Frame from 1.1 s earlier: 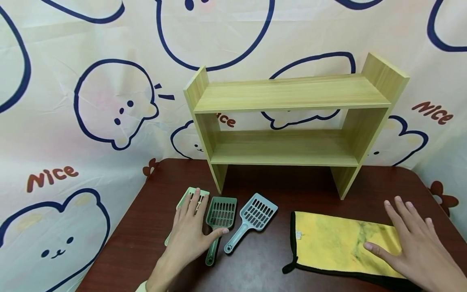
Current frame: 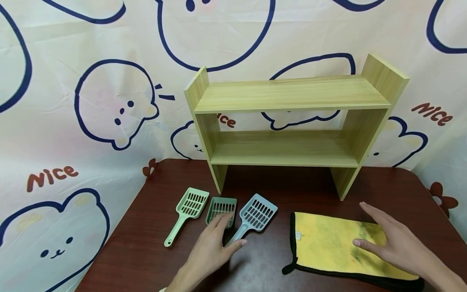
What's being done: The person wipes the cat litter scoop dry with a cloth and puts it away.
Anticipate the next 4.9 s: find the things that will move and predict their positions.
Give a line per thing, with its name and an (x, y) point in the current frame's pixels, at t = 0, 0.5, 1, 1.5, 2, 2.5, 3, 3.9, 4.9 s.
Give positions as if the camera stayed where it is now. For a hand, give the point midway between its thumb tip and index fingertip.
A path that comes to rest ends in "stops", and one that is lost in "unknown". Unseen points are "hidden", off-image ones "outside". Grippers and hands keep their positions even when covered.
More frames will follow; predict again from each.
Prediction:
light blue litter scoop: (253, 218) (253, 218) (253, 218) (253, 218) (253, 218) (253, 219) (253, 221) (260, 222) (261, 206)
yellow cloth with black trim: (350, 248) (350, 248) (350, 248) (350, 248) (352, 246) (352, 246) (345, 243) (345, 232) (342, 220)
left hand: (236, 226) (238, 229) (239, 230) (241, 232) (241, 233) (241, 236) (235, 233) (237, 230) (237, 215)
right hand: (351, 222) (349, 221) (344, 223) (341, 224) (346, 227) (353, 227) (356, 226) (355, 216) (345, 197)

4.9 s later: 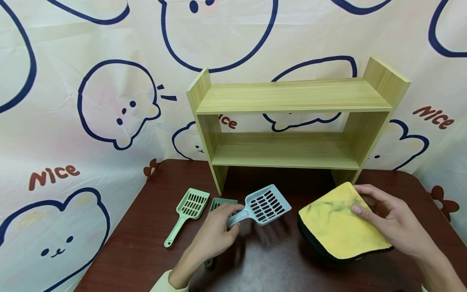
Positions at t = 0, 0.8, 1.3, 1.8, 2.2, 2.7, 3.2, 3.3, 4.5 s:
light blue litter scoop: (262, 207) (272, 192) (274, 191) (274, 193) (278, 197) (279, 198) (278, 201) (278, 201) (280, 209)
yellow cloth with black trim: (343, 222) (337, 212) (339, 211) (339, 217) (332, 216) (323, 212) (322, 215) (321, 215) (309, 226)
left hand: (238, 216) (249, 201) (251, 199) (253, 201) (259, 206) (263, 207) (265, 210) (266, 210) (271, 217)
right hand: (346, 199) (339, 184) (335, 183) (338, 182) (332, 182) (320, 183) (318, 185) (317, 186) (297, 198)

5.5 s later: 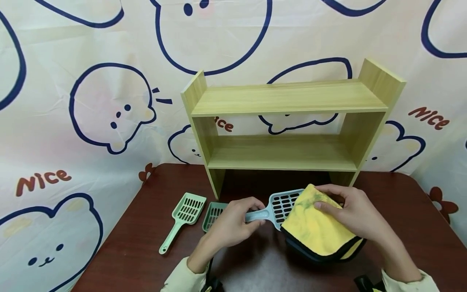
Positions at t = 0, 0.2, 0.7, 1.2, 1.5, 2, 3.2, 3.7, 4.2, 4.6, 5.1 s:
light blue litter scoop: (279, 210) (279, 211) (279, 214) (279, 210) (279, 210) (279, 213) (277, 206) (268, 196) (267, 193) (270, 195) (276, 197)
yellow cloth with black trim: (320, 225) (316, 226) (308, 232) (318, 226) (320, 225) (311, 231) (330, 218) (339, 212) (335, 208) (326, 210) (318, 212)
left hand: (261, 217) (264, 219) (266, 221) (261, 217) (260, 216) (263, 219) (256, 212) (245, 204) (243, 202) (245, 204) (251, 207)
right hand: (309, 196) (303, 199) (294, 204) (308, 197) (310, 196) (297, 203) (320, 191) (335, 185) (334, 182) (327, 182) (318, 184)

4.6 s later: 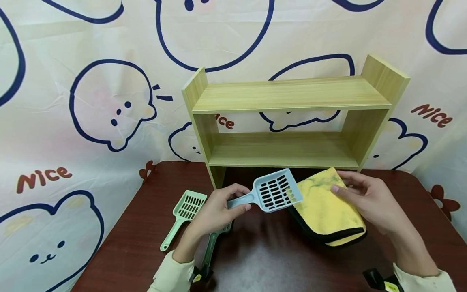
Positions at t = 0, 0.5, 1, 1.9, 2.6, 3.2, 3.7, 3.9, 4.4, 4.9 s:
light blue litter scoop: (271, 193) (277, 195) (283, 195) (284, 193) (277, 194) (281, 194) (280, 193) (278, 194) (277, 195) (281, 195)
yellow cloth with black trim: (328, 208) (319, 210) (312, 213) (305, 217) (312, 211) (295, 222) (302, 218) (312, 213) (312, 212) (299, 222)
left hand: (247, 201) (253, 204) (258, 205) (258, 203) (252, 201) (255, 202) (254, 202) (252, 202) (251, 203) (255, 203)
right hand: (328, 180) (320, 182) (314, 182) (308, 184) (314, 181) (300, 188) (306, 185) (315, 182) (314, 182) (302, 188)

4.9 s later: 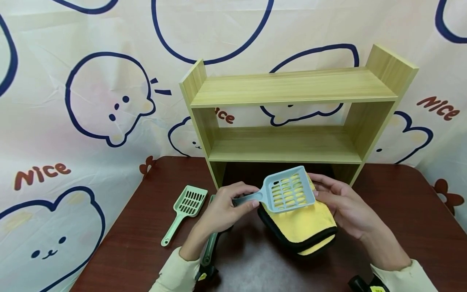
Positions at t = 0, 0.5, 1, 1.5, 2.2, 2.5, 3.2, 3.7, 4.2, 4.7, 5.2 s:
light blue litter scoop: (282, 191) (283, 191) (279, 197) (280, 201) (286, 200) (290, 200) (284, 204) (282, 204) (289, 202) (294, 203) (290, 202)
yellow cloth with black trim: (300, 218) (300, 218) (317, 203) (317, 197) (306, 201) (300, 205) (313, 203) (314, 203) (305, 204) (302, 205) (309, 204)
left hand: (256, 200) (257, 200) (253, 203) (254, 206) (260, 205) (262, 205) (257, 207) (255, 207) (262, 205) (265, 206) (261, 206)
right hand: (303, 184) (304, 185) (315, 178) (318, 175) (306, 179) (301, 182) (310, 181) (312, 180) (305, 181) (304, 183) (309, 181)

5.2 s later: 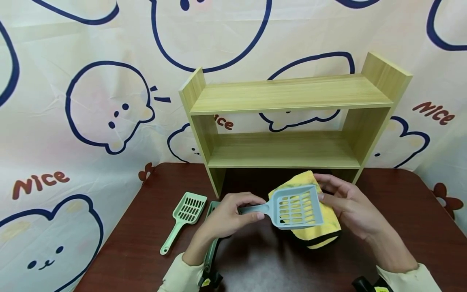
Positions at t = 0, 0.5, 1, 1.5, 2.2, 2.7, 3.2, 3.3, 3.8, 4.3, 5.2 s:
light blue litter scoop: (290, 208) (286, 207) (289, 205) (290, 206) (277, 199) (269, 193) (270, 191) stops
yellow cloth with black trim: (309, 209) (315, 208) (303, 211) (304, 211) (328, 216) (322, 221) (310, 227) (307, 229) (299, 231) (317, 221) (315, 223)
left hand: (261, 211) (258, 211) (261, 209) (262, 210) (252, 205) (246, 201) (247, 200) (248, 200) (252, 200) (247, 200) (251, 197)
right hand: (308, 186) (315, 183) (303, 186) (303, 186) (322, 188) (317, 195) (305, 202) (302, 205) (293, 207) (313, 196) (310, 196)

